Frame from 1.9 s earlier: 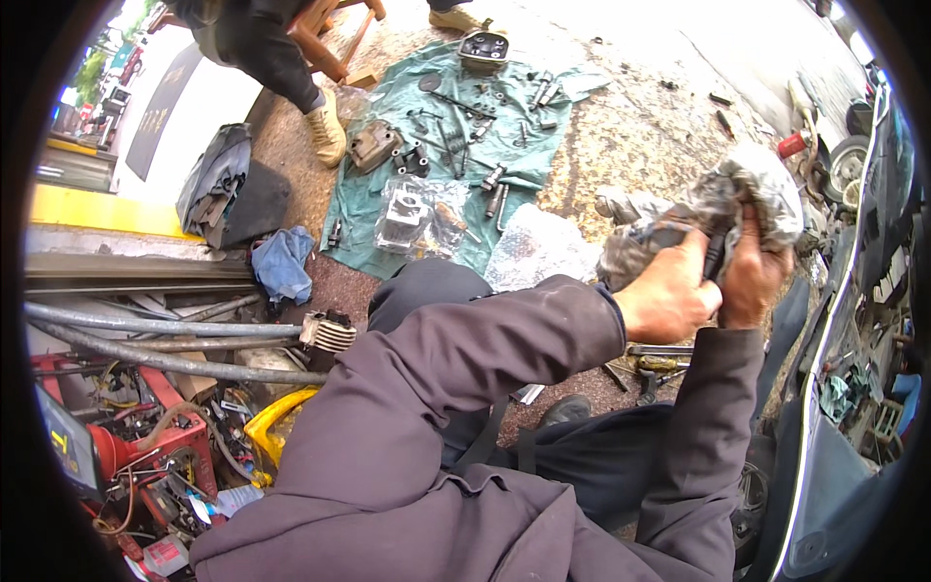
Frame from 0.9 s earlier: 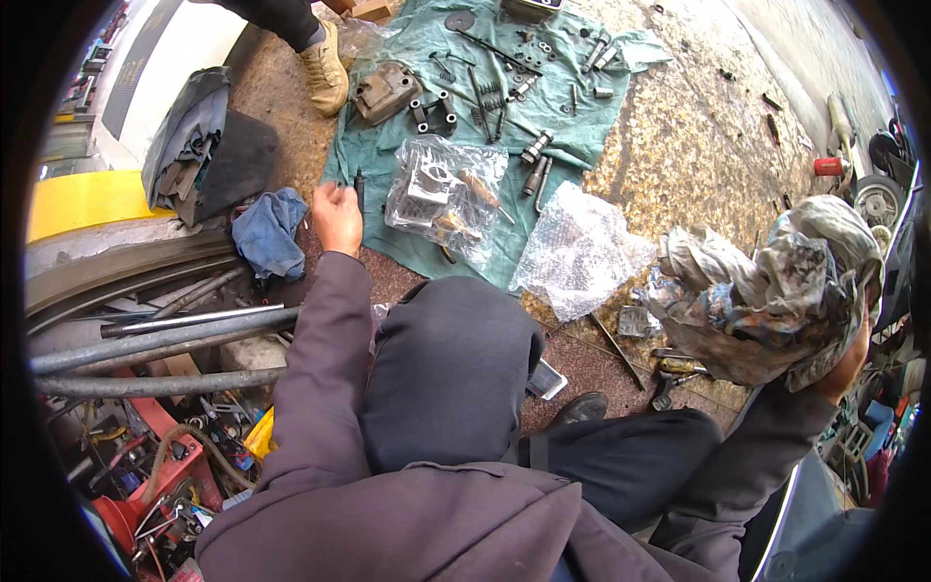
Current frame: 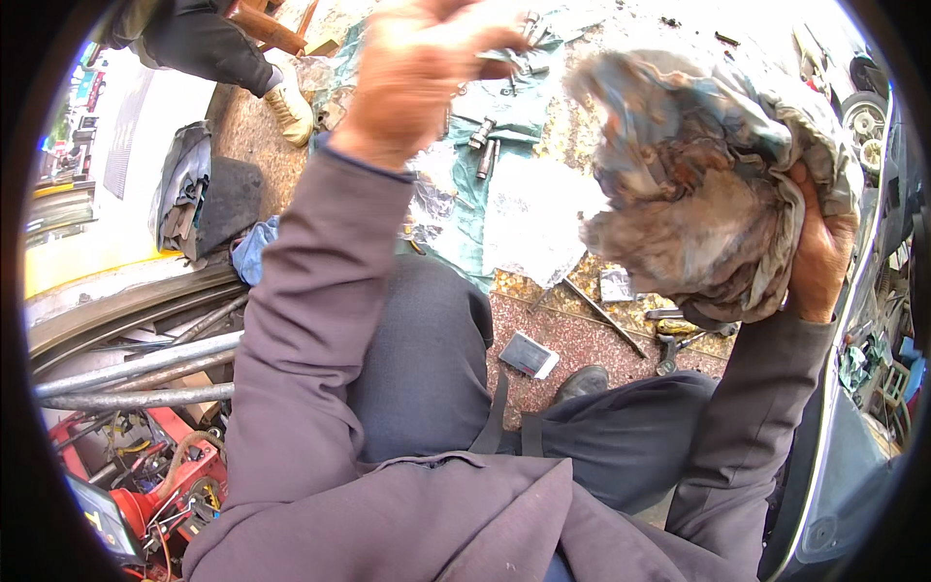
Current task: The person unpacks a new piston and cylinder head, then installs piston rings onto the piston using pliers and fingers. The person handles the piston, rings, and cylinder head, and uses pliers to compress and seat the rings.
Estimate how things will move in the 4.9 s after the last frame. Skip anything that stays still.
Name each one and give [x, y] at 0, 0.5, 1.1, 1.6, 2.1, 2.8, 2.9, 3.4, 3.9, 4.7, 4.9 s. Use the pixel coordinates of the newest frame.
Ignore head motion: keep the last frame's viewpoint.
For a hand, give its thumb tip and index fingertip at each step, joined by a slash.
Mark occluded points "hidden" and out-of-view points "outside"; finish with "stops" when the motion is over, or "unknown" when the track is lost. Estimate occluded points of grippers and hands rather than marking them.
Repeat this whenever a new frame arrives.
dirty grey-white rag: [708, 182] [662, 227] stops
large clear plastic bag: [432, 204] [413, 194] [390, 174] [366, 167] [400, 171] [420, 174] [418, 175] [412, 180] [381, 183] [400, 214] [401, 217]
silver finned engine cylinder: [383, 188] [385, 185] [358, 195] [356, 185] [363, 178] [388, 166] [387, 175] [379, 182] [354, 190] [366, 210] [369, 211]
clear packet of piston rings: hidden hidden hidden hidden hidden hidden hidden hidden [486, 190] [475, 211] [475, 211]
small red wrapper: hidden hidden hidden [372, 182] [405, 192] [455, 209] [457, 210] [450, 218] [505, 224] [491, 243] [491, 243]
left hand: [489, 18]/[503, 15] [405, 185]/[361, 173] [332, 183]/[351, 174] [314, 181]/[349, 159] [356, 150]/[362, 137] [409, 156]/[375, 123] [392, 148]/[368, 125] [353, 153]/[360, 147] [304, 185]/[337, 165] [342, 197]/[352, 178] [342, 198]/[353, 182]
right hand: [797, 168]/[798, 133] [555, 180]/[548, 175] [446, 170]/[444, 167] [379, 182]/[371, 171] [425, 169]/[423, 167] [442, 173]/[436, 159] [446, 170]/[442, 161] [434, 183]/[428, 181] [501, 192]/[501, 189] [387, 232]/[387, 224] [395, 222]/[401, 221]

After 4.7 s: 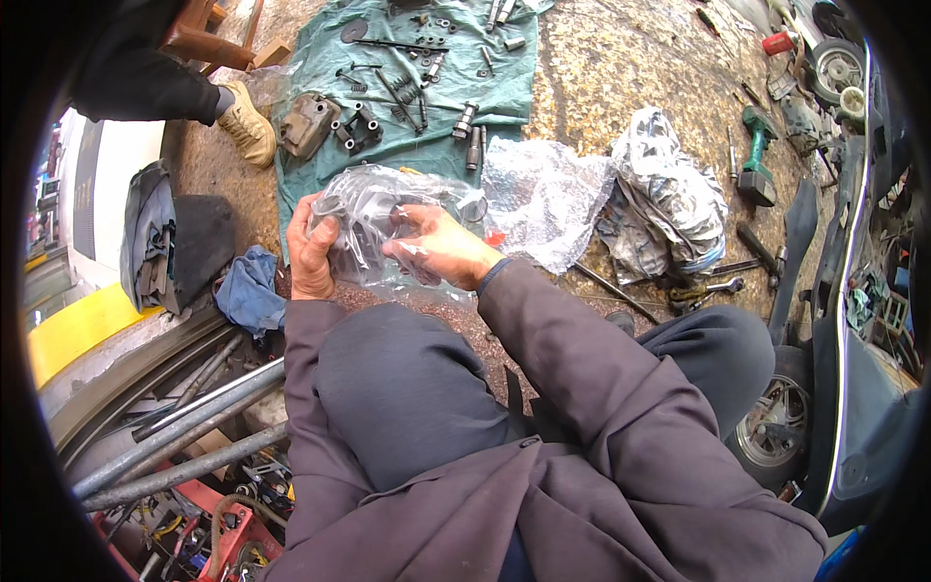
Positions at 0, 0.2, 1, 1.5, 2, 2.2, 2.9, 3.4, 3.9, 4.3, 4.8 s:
large clear plastic bag: [396, 226] [398, 229] [403, 237] [397, 228] [385, 211] [381, 220] [424, 208] [365, 222] [384, 239] [327, 178] [250, 223]
silver finned engine cylinder: [359, 230] [361, 230] [365, 235] [367, 229] [356, 221] [356, 223] [399, 204] [448, 174] [334, 209] [309, 231] [220, 265]
small silver piston: [406, 224] [414, 221] [418, 226] [445, 215] [503, 197] [523, 191] stops
left hand: [328, 219]/[332, 194] [327, 220]/[334, 198] [335, 217]/[343, 200] [323, 211]/[332, 198] [293, 218]/[318, 197] [294, 212]/[333, 190] [369, 209]/[368, 216] [296, 237]/[297, 239] [278, 224]/[291, 216] [269, 246]/[276, 222] [189, 295]/[198, 275]
right hand: [386, 250]/[383, 239] [392, 236]/[397, 233] [399, 256]/[402, 241] [434, 237]/[434, 224] [489, 181]/[489, 179] [393, 211]/[386, 198] [442, 197]/[449, 192] [487, 163]/[480, 166] [356, 189]/[371, 195] [339, 224]/[334, 208] [422, 241]/[420, 233]

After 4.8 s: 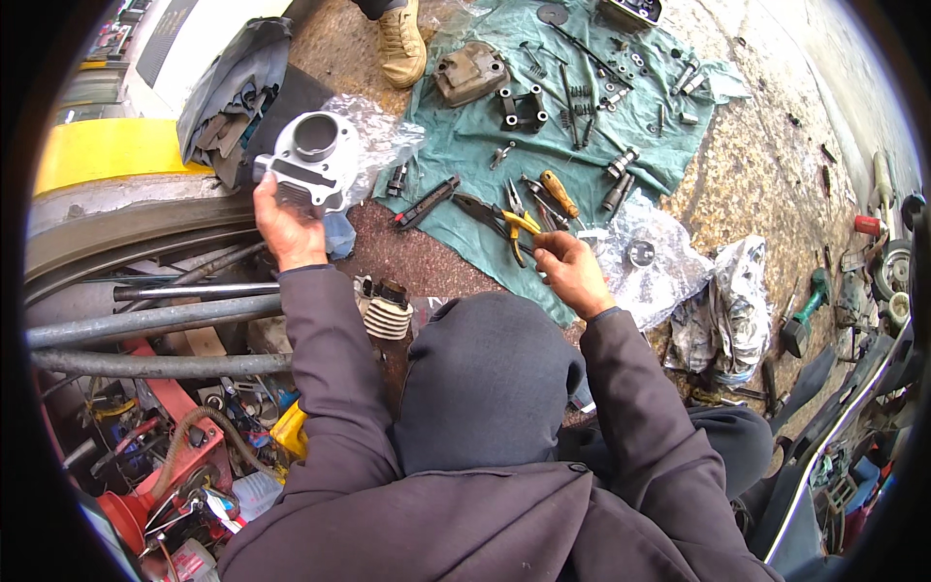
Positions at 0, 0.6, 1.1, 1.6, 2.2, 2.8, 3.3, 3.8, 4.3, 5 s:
large clear plastic bag: [375, 138] [396, 135] [442, 162] stops
silver finned engine cylinder: [313, 162] [431, 152] [471, 168] stops
small silver piston: [642, 253] [640, 253] [638, 253] [639, 253] hidden hidden [644, 275] stops
small red wrapper: [598, 279] [598, 279] [598, 279] [598, 279] [612, 260] [813, 306] [863, 277] [851, 262] [842, 249] hidden
left hand: [264, 177]/[281, 159] [389, 154]/[401, 144] [523, 209]/[520, 196] [572, 267]/[588, 242] [611, 252]/[608, 253] [838, 309]/[839, 318] [856, 280]/[849, 279] [846, 272]/[842, 273] [839, 258]/[835, 261] [824, 248]/[826, 250]
right hand: [538, 251]/[536, 240] [586, 254]/[582, 246] [640, 254]/[644, 250] [628, 268]/[644, 240] [632, 260]/[634, 240] [827, 222]/[826, 223] [859, 286]/[858, 280] [853, 273]/[845, 274] [845, 267]/[838, 262] [840, 270]/[840, 266]

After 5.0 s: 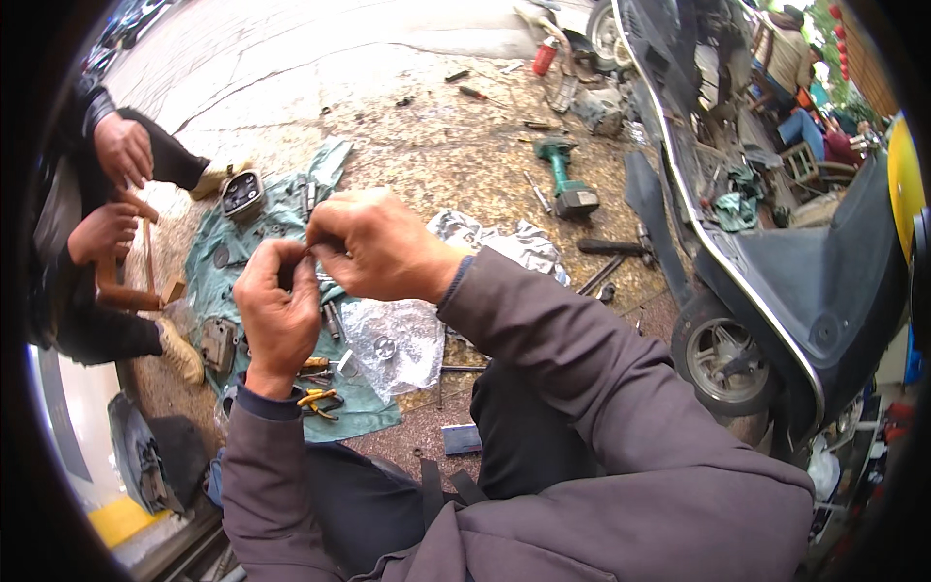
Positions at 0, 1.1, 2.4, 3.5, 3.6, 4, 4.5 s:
small red wrapper: hidden [324, 229] [431, 314] stops
small wire circlips: hidden hidden [312, 246] [314, 244] [318, 249] [330, 258] [323, 255]
left hand: [306, 259]/[304, 260] [311, 262]/[305, 276] [302, 247]/[306, 252] [306, 245]/[310, 245] [312, 246]/[317, 245] [320, 259]/[323, 253] [310, 253]/[310, 250]
right hand: [320, 250]/[324, 244] [307, 240]/[307, 246] [319, 247]/[318, 247] [325, 243]/[325, 251] [327, 255]/[329, 263] stops

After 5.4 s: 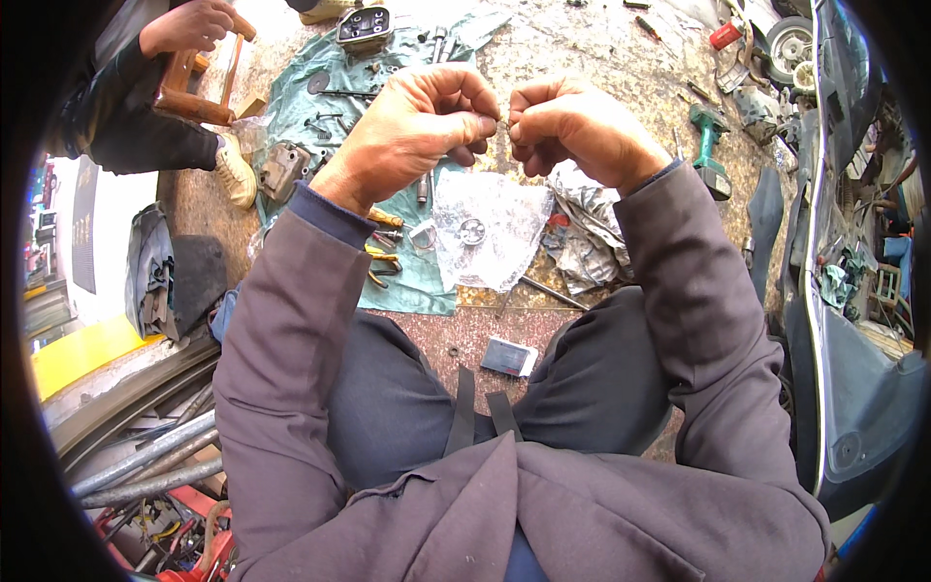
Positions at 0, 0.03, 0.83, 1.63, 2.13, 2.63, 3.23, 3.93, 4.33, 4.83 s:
clear packet of piston rings: [423, 234] [423, 234] [423, 234] [423, 234] [423, 234] [423, 234] [423, 234] [427, 235] [418, 215] [437, 277]
small wire circlips: [503, 121] [503, 123] [499, 116] [503, 131] [504, 144] [502, 147] hidden hidden hidden hidden
left hand: [494, 126]/[497, 121] [494, 126]/[497, 121] [494, 121]/[493, 117] [488, 130]/[503, 125] [494, 148]/[505, 140] [485, 145]/[502, 143] [387, 184]/[387, 181] [433, 249]/[429, 215] [410, 218]/[414, 209] [439, 293]/[455, 257]
right hand: [510, 138]/[511, 141] [509, 139]/[511, 141] [506, 123]/[509, 130] [509, 133]/[505, 140] [506, 149]/[497, 150] [505, 132]/[505, 141] [583, 129]/[593, 130] [514, 183]/[518, 183] [528, 211]/[526, 214] [460, 263]/[445, 249]

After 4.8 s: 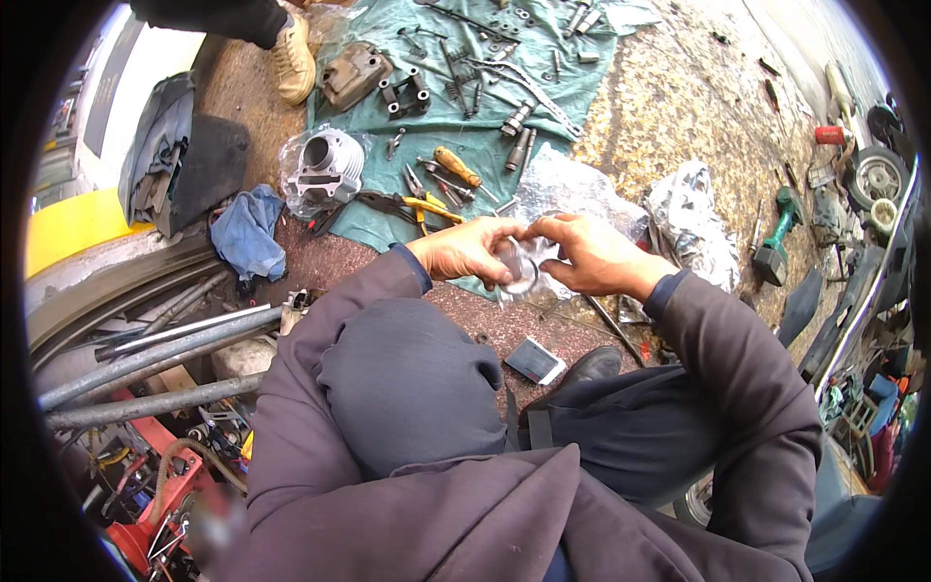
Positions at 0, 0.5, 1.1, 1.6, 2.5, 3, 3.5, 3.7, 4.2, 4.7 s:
black and red utility knife: [326, 218] [326, 218] [326, 207] [401, 172] [576, 162] [576, 184] [652, 271] [672, 299] [706, 351] [706, 351]
clear packet of piston rings: [518, 268] [447, 266] [422, 256] [398, 246] [437, 172] [457, 175] [473, 189] [536, 224] [588, 269] [601, 219]
left hand: [509, 285]/[535, 247] [456, 243]/[460, 246] [340, 238]/[338, 232] [394, 238]/[393, 235] [450, 122]/[452, 129] [463, 125]/[473, 130] [485, 138]/[494, 142] [558, 183]/[564, 166] [628, 197]/[603, 223] [611, 155]/[604, 159]
right hand: [548, 262]/[534, 239] [500, 214]/[495, 207] [431, 249]/[430, 246] [403, 203]/[397, 206] [585, 213]/[600, 199] [583, 209]/[606, 194] [651, 276]/[665, 238] [602, 206]/[600, 186] [671, 151]/[671, 159] [652, 221]/[619, 207]

